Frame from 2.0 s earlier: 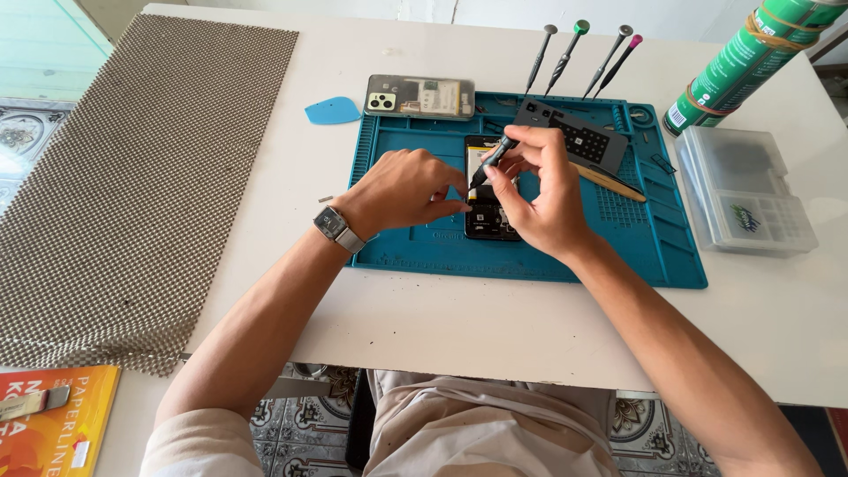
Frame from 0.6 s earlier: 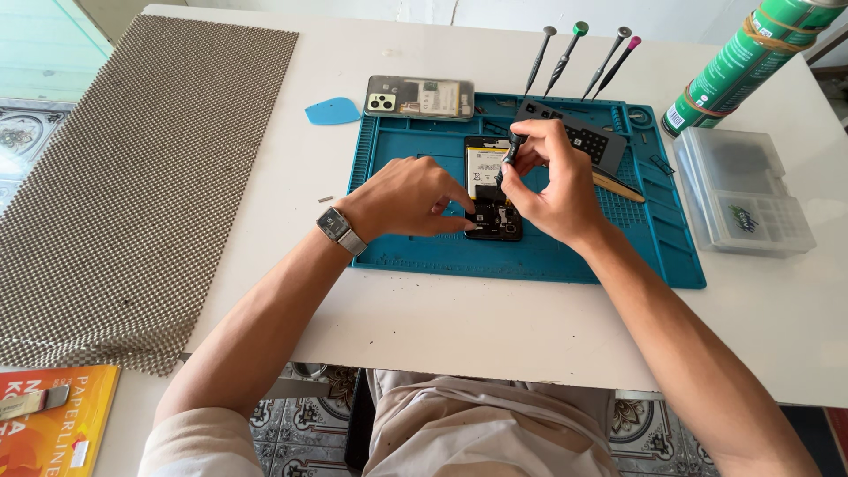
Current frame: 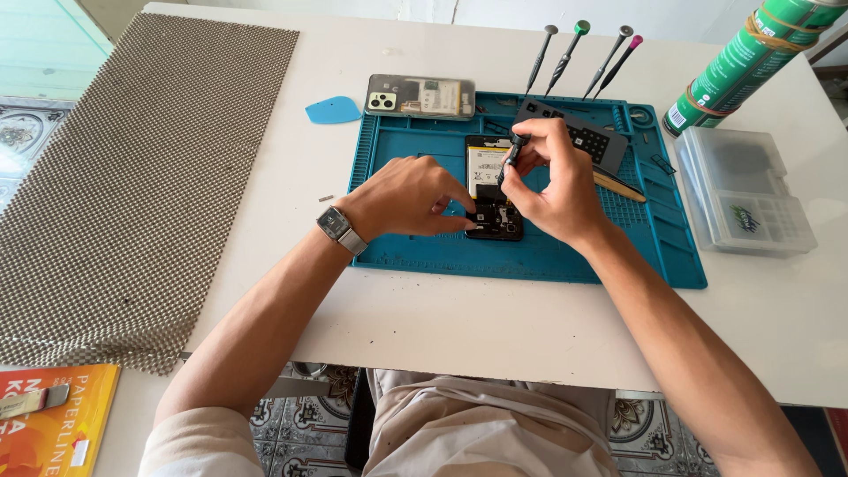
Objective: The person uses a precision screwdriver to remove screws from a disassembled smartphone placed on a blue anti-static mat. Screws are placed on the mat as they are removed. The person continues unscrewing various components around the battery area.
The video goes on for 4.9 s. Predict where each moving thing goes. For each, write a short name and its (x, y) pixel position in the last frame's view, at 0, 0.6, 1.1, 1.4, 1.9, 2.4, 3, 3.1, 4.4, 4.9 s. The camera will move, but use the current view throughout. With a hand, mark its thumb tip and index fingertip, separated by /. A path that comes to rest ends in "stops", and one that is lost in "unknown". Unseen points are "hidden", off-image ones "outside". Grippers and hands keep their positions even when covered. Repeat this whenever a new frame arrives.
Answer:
dark metal precision screwdriver: (510, 159) (506, 161) (508, 163) (503, 163) (505, 164) (502, 163) (503, 163) (505, 165) (471, 182) (471, 182)
left hand: (464, 228)/(464, 214) (464, 229)/(464, 213) (464, 229)/(464, 213) (463, 228)/(461, 216) (463, 229)/(459, 215) (463, 229)/(458, 216) (452, 194)/(455, 183) (441, 189)/(444, 180) (432, 208)/(438, 201) (431, 203)/(436, 199)
right hand: (504, 169)/(519, 132) (501, 172)/(511, 137) (504, 168)/(512, 149) (503, 169)/(505, 148) (503, 168)/(508, 152) (499, 171)/(506, 151) (499, 174)/(502, 147) (501, 175)/(504, 149) (470, 194)/(483, 163) (471, 193)/(485, 161)

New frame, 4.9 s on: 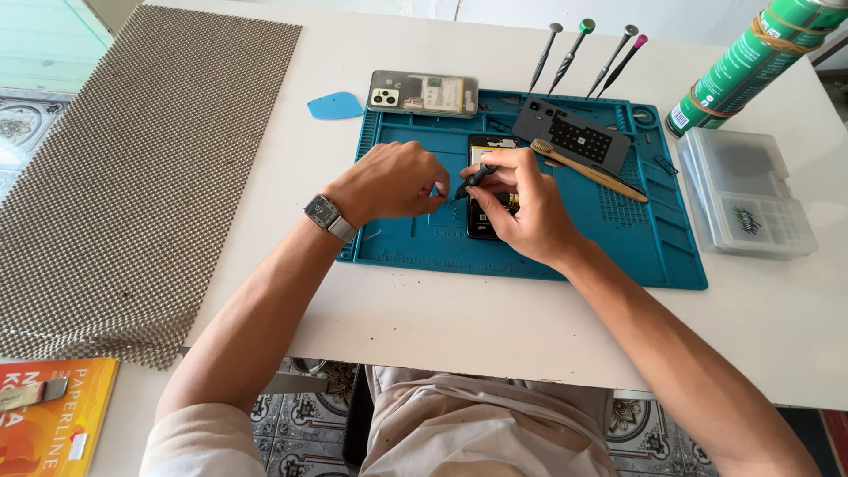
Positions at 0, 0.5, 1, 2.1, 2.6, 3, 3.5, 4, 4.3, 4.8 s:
dark metal precision screwdriver: (473, 180) (492, 162) (493, 162) (529, 150) (530, 155) (529, 155) (527, 157) (530, 168) (523, 163) (539, 166)
left hand: (432, 201)/(438, 197) (450, 205)/(453, 196) (457, 204)/(444, 199) (466, 245)/(458, 221) stops
right hand: (473, 191)/(487, 160) (490, 172)/(513, 140) (491, 171)/(513, 140) (522, 151)/(540, 119) (518, 162)/(533, 133) (518, 161)/(533, 133) (516, 165)/(529, 140) (529, 153)/(537, 150) (522, 174)/(516, 137) (540, 174)/(544, 155)

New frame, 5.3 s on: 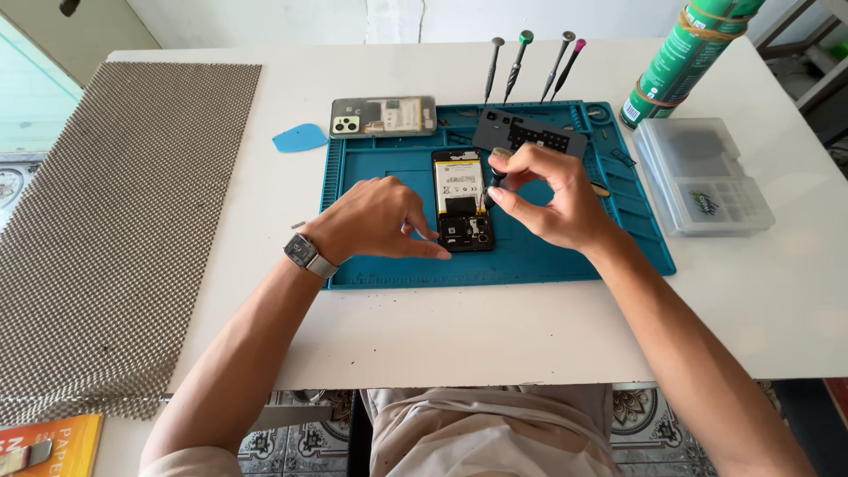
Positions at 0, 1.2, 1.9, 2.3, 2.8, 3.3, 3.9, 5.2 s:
dark metal precision screwdriver: (494, 182) (490, 184) (441, 207) (436, 208) (456, 189) (459, 188) (459, 188) (449, 201)
left hand: (439, 260)/(423, 242) (398, 225)/(406, 209) (398, 221)/(409, 212) (400, 220)/(410, 212) (421, 219)/(418, 212) (423, 218)/(419, 210) (427, 221)/(423, 210) (408, 212)/(409, 200)
right hand: (494, 192)/(501, 178) (490, 198)/(492, 153) (444, 221)/(456, 199) (440, 221)/(452, 199) (458, 199)/(481, 175) (462, 199)/(485, 172) (461, 200)/(482, 172) (459, 211)/(450, 172)

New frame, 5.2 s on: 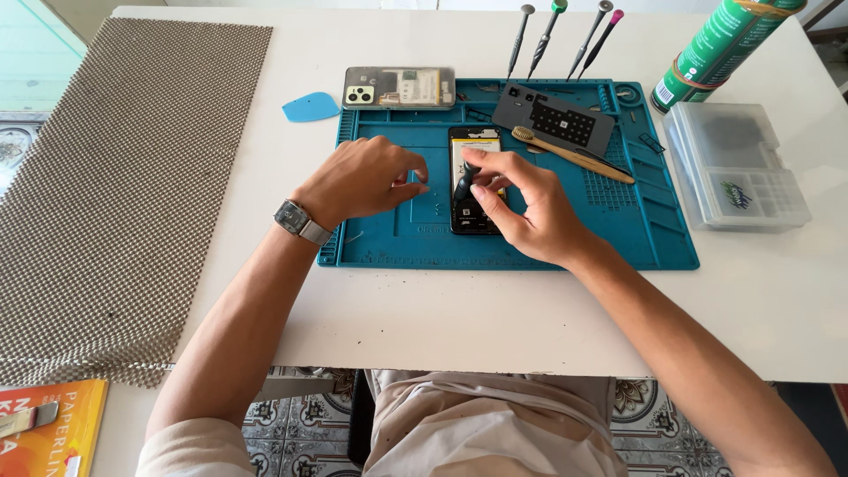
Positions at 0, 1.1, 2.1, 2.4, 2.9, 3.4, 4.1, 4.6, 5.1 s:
dark metal precision screwdriver: (465, 182) (465, 182) (469, 183) (473, 179) (475, 179) (478, 177) (522, 144) stops
left hand: (420, 192)/(422, 180) (420, 195)/(424, 182) (421, 197)/(428, 181) (425, 198)/(433, 188) (428, 193)/(430, 186) (427, 197)/(427, 191) (460, 154)/(453, 174) (461, 151)/(466, 166) (460, 150)/(467, 163)
right hand: (475, 192)/(467, 151) (471, 207)/(465, 166) (472, 200)/(476, 170) (476, 193)/(480, 157) (476, 192)/(483, 154) (478, 190)/(487, 151) (525, 154)/(565, 124) (532, 154)/(575, 126) (530, 155)/(575, 125)

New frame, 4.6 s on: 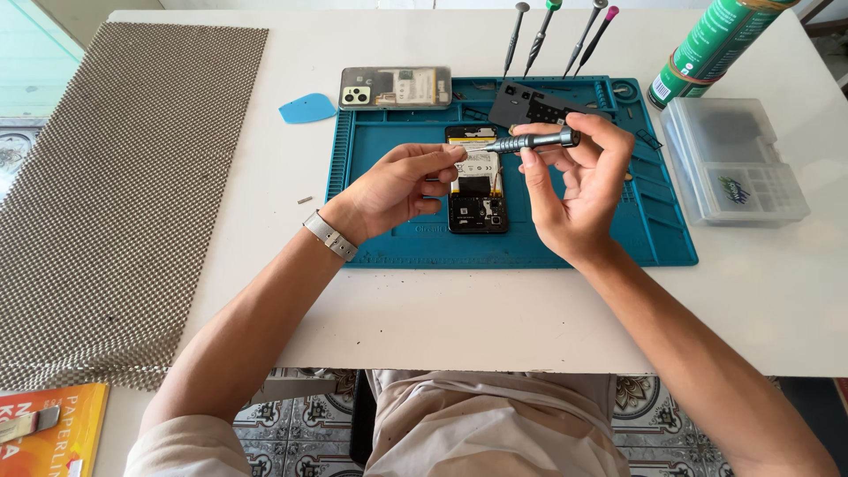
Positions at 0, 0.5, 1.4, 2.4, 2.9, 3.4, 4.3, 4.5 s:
dark metal precision screwdriver: (525, 142) (524, 141) (525, 142) (512, 150) (537, 136) (519, 164) (513, 172) (515, 172)
left hand: (458, 150)/(462, 164) (457, 149)/(463, 162) (455, 147)/(465, 162) (451, 138)/(462, 155) (463, 190)/(459, 186) (465, 228)/(449, 218) (459, 222)/(453, 218) (457, 222)/(454, 219)
right hand: (528, 152)/(570, 123) (526, 153)/(570, 122) (527, 152)/(570, 123) (515, 162)/(550, 146) (540, 145)/(584, 121) (517, 170)/(522, 131) (515, 175)/(515, 154) (519, 174)/(521, 156)

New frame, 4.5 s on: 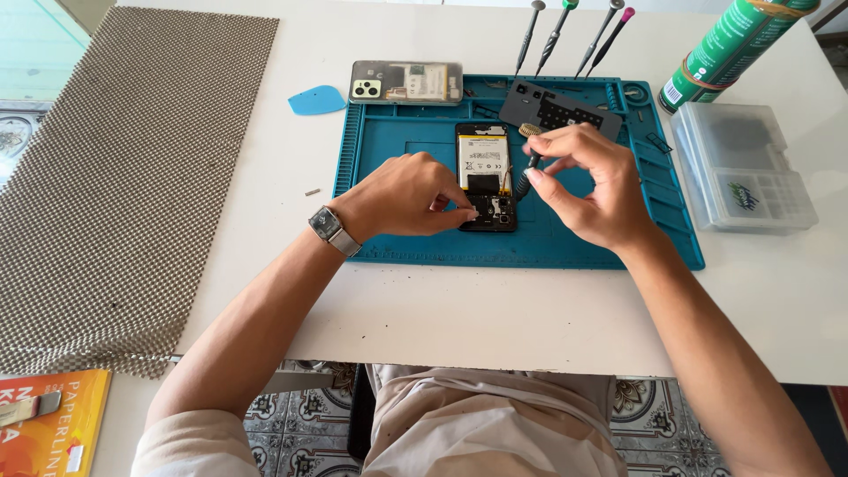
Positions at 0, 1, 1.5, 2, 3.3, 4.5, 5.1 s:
dark metal precision screwdriver: (529, 170) (524, 170) (529, 170) (525, 171) (506, 171) (475, 188) (503, 166)
left hand: (467, 218)/(463, 216) (468, 223)/(464, 217) (467, 221)/(464, 217) (460, 191)/(469, 186) (436, 200)/(439, 194) (437, 197)/(440, 192) (448, 204)/(456, 191)
right hand: (532, 172)/(535, 155) (524, 183)/(522, 153) (528, 181)/(534, 163) (525, 193)/(523, 151) (506, 182)/(523, 141) (474, 202)/(490, 169) (506, 178)/(532, 133)

